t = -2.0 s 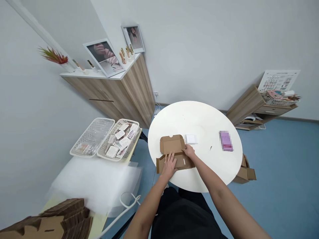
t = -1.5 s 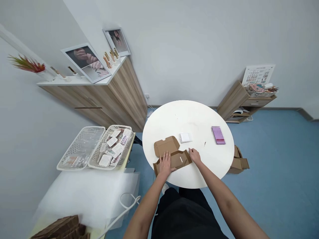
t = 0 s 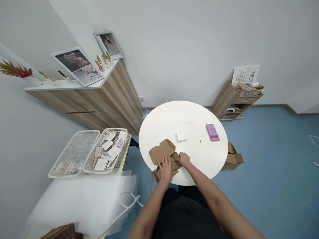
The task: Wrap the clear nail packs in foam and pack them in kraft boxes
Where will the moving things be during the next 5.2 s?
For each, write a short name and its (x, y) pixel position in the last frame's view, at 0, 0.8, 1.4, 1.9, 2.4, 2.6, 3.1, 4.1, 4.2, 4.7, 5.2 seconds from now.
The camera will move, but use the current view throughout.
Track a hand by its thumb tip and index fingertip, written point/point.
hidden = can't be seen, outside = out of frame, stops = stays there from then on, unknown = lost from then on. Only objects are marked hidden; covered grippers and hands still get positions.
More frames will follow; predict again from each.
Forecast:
kraft mailer box: (166, 161) (167, 157) (165, 154) (166, 155) (165, 155) (166, 154) (167, 154) (161, 148) (161, 147) (162, 145) (162, 145)
right hand: (176, 160)/(179, 158) (178, 156)/(179, 153) (173, 167)/(169, 150) (172, 169)/(167, 151) (172, 170)/(168, 150) (172, 170)/(168, 150) (171, 170)/(169, 150) (170, 162)/(163, 144) (170, 161)/(162, 143) (182, 138)/(178, 132) (182, 140)/(182, 136)

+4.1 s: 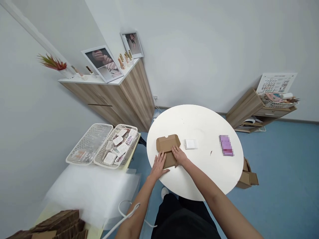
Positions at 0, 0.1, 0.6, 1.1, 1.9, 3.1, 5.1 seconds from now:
kraft mailer box: (168, 152) (168, 151) (169, 149) (169, 149) (172, 152) (174, 148) (176, 156)
white foam-wrapped nail pack: (190, 144) (190, 144) (189, 143) (190, 147) (173, 157) (175, 154) hidden
left hand: (169, 168)/(167, 153) (169, 167)/(166, 152) (168, 164)/(165, 149) (169, 164)/(165, 150) (173, 167)/(168, 152) (163, 141)/(160, 138) (166, 152)/(167, 155)
right hand: (175, 168)/(171, 148) (175, 167)/(170, 147) (191, 145)/(188, 138) (191, 147)/(191, 143) (174, 158)/(176, 153) (180, 135)/(181, 134) (182, 152)/(184, 154)

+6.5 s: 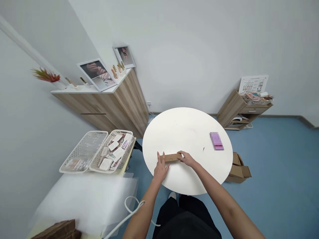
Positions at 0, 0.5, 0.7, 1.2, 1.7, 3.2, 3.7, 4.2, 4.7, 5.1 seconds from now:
kraft mailer box: (171, 158) (190, 156) (213, 159) (270, 175) (246, 155) (258, 159) hidden hidden hidden hidden
left hand: (169, 163)/(165, 153) (181, 158)/(178, 156) (202, 161)/(198, 157) (254, 173)/(244, 168) (238, 157)/(233, 154) (224, 177)/(217, 170) (192, 210)/(187, 201) (128, 237)/(127, 225) (100, 187)/(94, 181) (96, 172)/(90, 167)
right hand: (178, 158)/(176, 154) (199, 160)/(198, 160) (223, 167)/(225, 166) (279, 183)/(274, 181) unknown

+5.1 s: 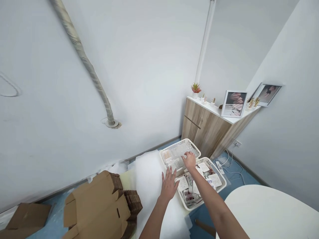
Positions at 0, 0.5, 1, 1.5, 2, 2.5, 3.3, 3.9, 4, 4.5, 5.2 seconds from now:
clear hinged plastic nail case: hidden (182, 154) (196, 179) outside outside hidden outside outside outside outside outside
left hand: (177, 181)/(177, 170) (178, 180)/(177, 169) (189, 173)/(195, 172) outside outside outside outside outside outside outside (194, 210)/(195, 195)
right hand: (183, 156)/(184, 155) (180, 151)/(182, 152) (203, 182)/(203, 188) outside outside outside outside outside outside outside (204, 184)/(203, 176)

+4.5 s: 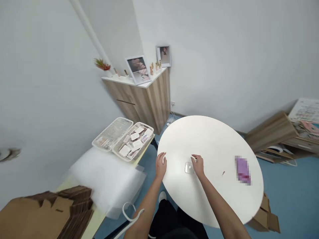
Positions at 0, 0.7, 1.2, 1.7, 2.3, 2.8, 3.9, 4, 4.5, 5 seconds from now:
clear hinged plastic nail case: (185, 167) (185, 167) (185, 167) (185, 167) (185, 167) (195, 168) (196, 166) (196, 166) (195, 168) (197, 161)
card of purple press-on nails: hidden hidden (132, 141) (152, 137) (190, 167) (195, 164) stops
left hand: (165, 158)/(167, 153) (133, 162)/(131, 154) (133, 162)/(130, 153) (137, 160)/(134, 152) (183, 179)/(183, 168) (187, 179)/(187, 167) (188, 180)/(194, 170) (188, 180)/(194, 171) (187, 180)/(191, 169) (153, 160)/(150, 151)
right hand: (192, 158)/(191, 156) (136, 143)/(136, 138) (131, 139)/(132, 140) (156, 135)/(157, 137) (194, 163)/(193, 163) (205, 169)/(205, 167) (197, 180)/(194, 169) (197, 181)/(194, 169) (196, 173)/(196, 162) (182, 156)/(183, 149)

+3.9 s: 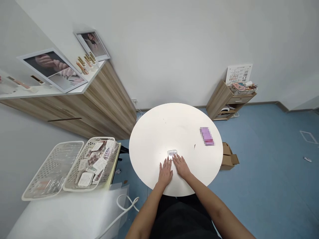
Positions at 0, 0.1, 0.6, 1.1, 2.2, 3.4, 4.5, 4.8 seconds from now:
clear pack of dark red nails: hidden hidden hidden hidden (89, 165) (149, 150) (161, 151) (161, 151)
left hand: (169, 171)/(172, 159) (169, 170)/(172, 159) (169, 170)/(168, 159) (125, 173)/(118, 166) (102, 184)/(94, 180) (136, 167)/(138, 159) (114, 238)/(107, 230) outside
right hand: (177, 166)/(172, 158) (177, 166)/(172, 158) (175, 160)/(171, 150) (156, 153)/(155, 145) (87, 172)/(81, 163) (147, 153)/(148, 143) (125, 198)/(118, 195) (112, 226)/(101, 224)

